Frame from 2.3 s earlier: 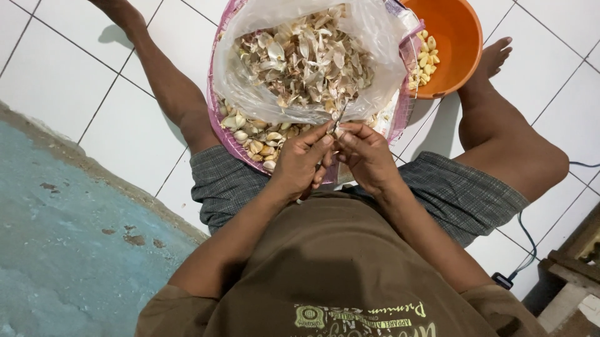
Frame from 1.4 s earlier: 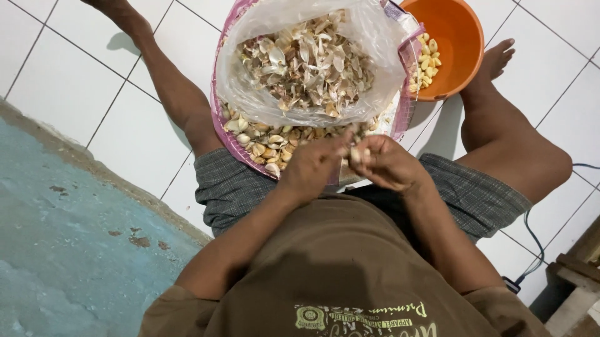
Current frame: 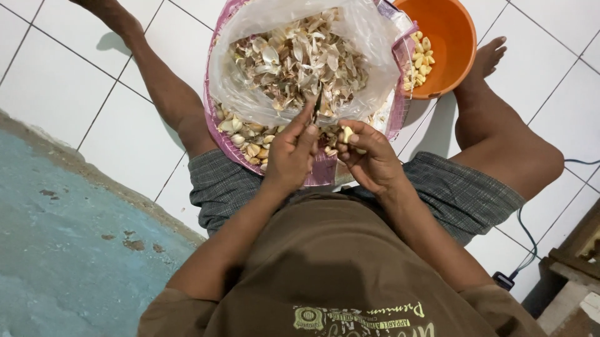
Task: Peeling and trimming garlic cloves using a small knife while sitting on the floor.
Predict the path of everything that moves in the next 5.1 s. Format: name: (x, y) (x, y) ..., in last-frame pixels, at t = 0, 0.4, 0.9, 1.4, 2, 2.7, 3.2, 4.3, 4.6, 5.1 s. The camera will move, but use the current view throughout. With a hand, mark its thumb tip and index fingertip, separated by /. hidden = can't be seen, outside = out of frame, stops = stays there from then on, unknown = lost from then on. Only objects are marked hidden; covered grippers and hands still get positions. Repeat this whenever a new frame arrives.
small dark-bladed knife: (316, 109) (341, 134) (337, 131) (336, 130) (316, 119) (326, 136) (311, 123) (341, 140) (343, 141) (321, 128)
few garlic cloves: (346, 135) (348, 136) (348, 130) (346, 131) (355, 130) (347, 145) (345, 140) (350, 148) (349, 150) (340, 139)
left hand: (311, 126)/(313, 97) (335, 151)/(338, 118) (331, 147)/(336, 117) (329, 146)/(335, 121) (312, 135)/(291, 100) (328, 145)/(325, 135) (328, 130)/(324, 114) (335, 155)/(339, 122) (335, 159)/(341, 132) (320, 136)/(324, 115)
right hand: (352, 137)/(345, 125) (348, 136)/(351, 124) (349, 137)/(353, 123) (349, 136)/(348, 121) (372, 119)/(348, 116) (354, 128)/(336, 111) (352, 128)/(341, 114) (353, 130)/(346, 122) (352, 131)/(349, 126) (344, 135)/(340, 126)

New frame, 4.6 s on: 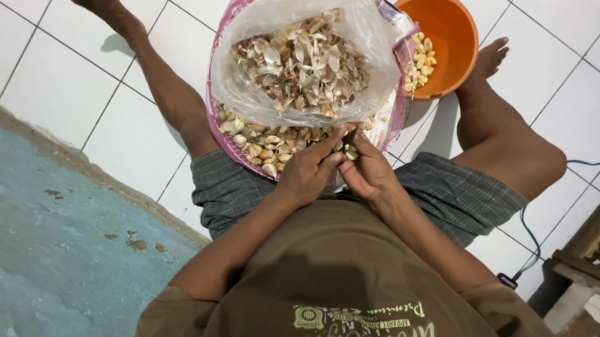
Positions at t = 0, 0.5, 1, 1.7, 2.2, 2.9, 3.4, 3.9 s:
small dark-bladed knife: (344, 141) (322, 129) (337, 144) (333, 135) (339, 138) (338, 133) (323, 105) (327, 33)
few garlic cloves: (351, 151) (342, 140) (345, 137) (340, 135) (344, 141) (347, 133) (355, 136) (460, 49)
left hand: (337, 159)/(342, 132) (321, 137)/(325, 115) (337, 152)/(339, 122) (328, 145)/(333, 126) (332, 153)/(333, 121) (328, 147)/(336, 126) (317, 121)/(325, 97) (321, 47)/(320, 9)
right hand: (353, 131)/(350, 126) (345, 135)/(342, 127) (348, 134)/(347, 127) (338, 138)/(341, 128) (339, 144)/(346, 133) (346, 137)/(350, 127) (355, 136)/(354, 121) (472, 37)/(473, 21)

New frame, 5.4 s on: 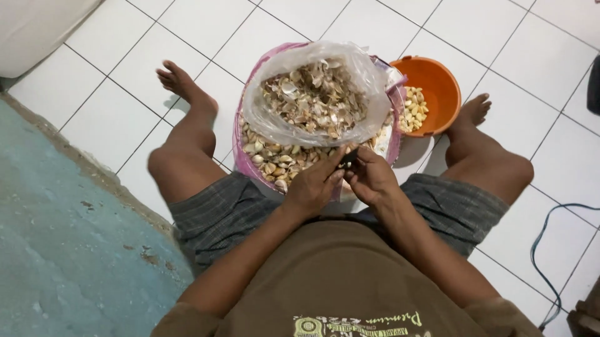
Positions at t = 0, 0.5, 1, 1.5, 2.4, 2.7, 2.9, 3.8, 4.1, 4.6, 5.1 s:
small dark-bladed knife: (346, 160) (326, 149) (327, 160) (321, 147) (310, 147) (302, 143) (305, 150) (316, 149) (312, 155) (311, 151) (286, 132)
garlic clove: (352, 150) (343, 147) (337, 153) (331, 142) (322, 148) (325, 142) (326, 142) (324, 147) (330, 147) (319, 149) (320, 149)
left hand: (341, 174)/(346, 149) (324, 166)/(324, 139) (323, 174)/(327, 150) (317, 160)/(323, 138) (301, 156)/(308, 139) (299, 153)/(292, 125) (309, 161)/(308, 134) (310, 163)/(315, 143) (316, 166)/(315, 141) (307, 161)/(311, 143) (298, 139)/(294, 130)
right hand: (351, 144)/(355, 152) (350, 142)/(346, 141) (335, 148)/(335, 152) (331, 139)/(329, 140) (325, 152)/(327, 145) (330, 142)/(326, 135) (330, 141)/(326, 129) (328, 152)/(324, 143) (330, 151)/(327, 144) (324, 152)/(324, 140) (325, 154)/(321, 144)

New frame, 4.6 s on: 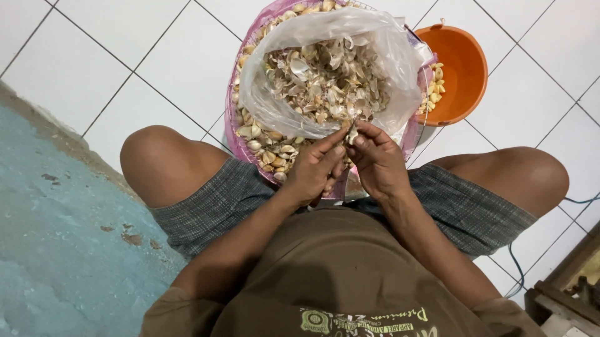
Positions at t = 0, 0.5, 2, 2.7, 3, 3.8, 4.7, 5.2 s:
small dark-bladed knife: (345, 137) (327, 113) hidden hidden (370, 138) (358, 131) (346, 110) (357, 124)
garlic clove: (352, 134) (354, 135) (353, 141) (381, 118) (377, 118) (369, 122) (369, 116) (371, 114)
left hand: (340, 148)/(346, 127) (341, 125)/(335, 111) (383, 206)/(391, 187) (421, 263)/(432, 248) (369, 153)/(377, 102) (357, 141)/(369, 117) (343, 119)/(337, 91) (355, 130)/(363, 106)
right hand: (357, 139)/(359, 124) (359, 141)/(356, 130) (354, 149)/(353, 134) (378, 126)/(383, 109) (377, 130)/(382, 111) (369, 130)/(373, 116) (366, 124)/(367, 104) (365, 125)/(369, 107)

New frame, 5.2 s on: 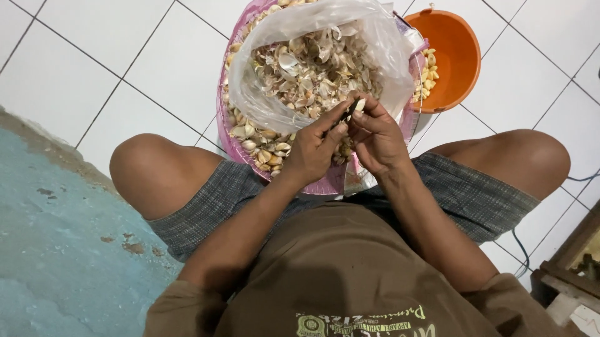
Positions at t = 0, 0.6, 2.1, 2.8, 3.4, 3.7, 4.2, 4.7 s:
small dark-bladed knife: (345, 116) (339, 111) (342, 112) (328, 97) (320, 90) (316, 85) (346, 114) (343, 112)
garlic clove: (360, 106) (357, 109) (353, 121) (369, 121) hidden hidden hidden hidden
garlic clove: hidden hidden hidden hidden hidden (337, 154) (361, 109) (357, 107)
left hand: (343, 122)/(350, 97) (339, 118)/(344, 95) (339, 120)/(348, 101) (322, 107)/(328, 83) (323, 105)/(323, 74) (318, 99)/(313, 61) (344, 129)/(349, 97) (345, 121)/(348, 96)
right hand: (355, 117)/(358, 99) (359, 116)/(360, 103) (362, 125)/(356, 111) (388, 111)/(371, 104) (318, 174)/(321, 168) (337, 154)/(340, 148) (355, 113)/(362, 104) (348, 113)/(357, 98)

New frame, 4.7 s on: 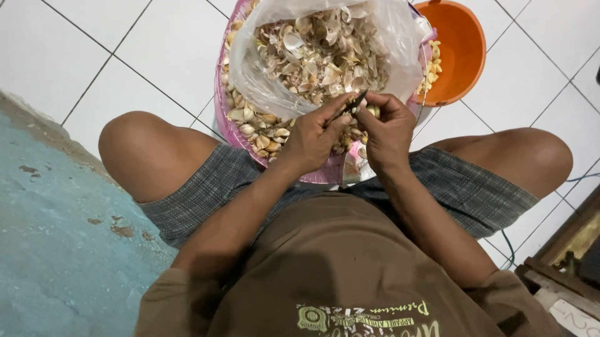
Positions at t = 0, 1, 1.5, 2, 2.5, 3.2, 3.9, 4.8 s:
small dark-bladed knife: (348, 108) (346, 109) (345, 110) (351, 109) (343, 115) (345, 116) (349, 117) (323, 89)
garlic clove: hidden (362, 102) (361, 119) hidden hidden hidden hidden (413, 100)
garlic clove: (362, 103) (352, 102) (358, 95) (363, 93) (364, 98) (365, 102) (368, 101) (413, 93)
left hand: (350, 117)/(355, 91) (331, 90)/(306, 55) (352, 121)/(355, 84) (355, 121)/(362, 89) (340, 113)/(349, 94) (343, 117)/(351, 98) (347, 119)/(355, 96) (323, 91)/(330, 65)
right hand: (352, 109)/(363, 94) (361, 105)/(358, 88) (365, 100)/(364, 88) (369, 98)/(366, 87) (366, 103)/(363, 88) (360, 110)/(366, 93) (365, 107)/(370, 97) (428, 80)/(420, 70)

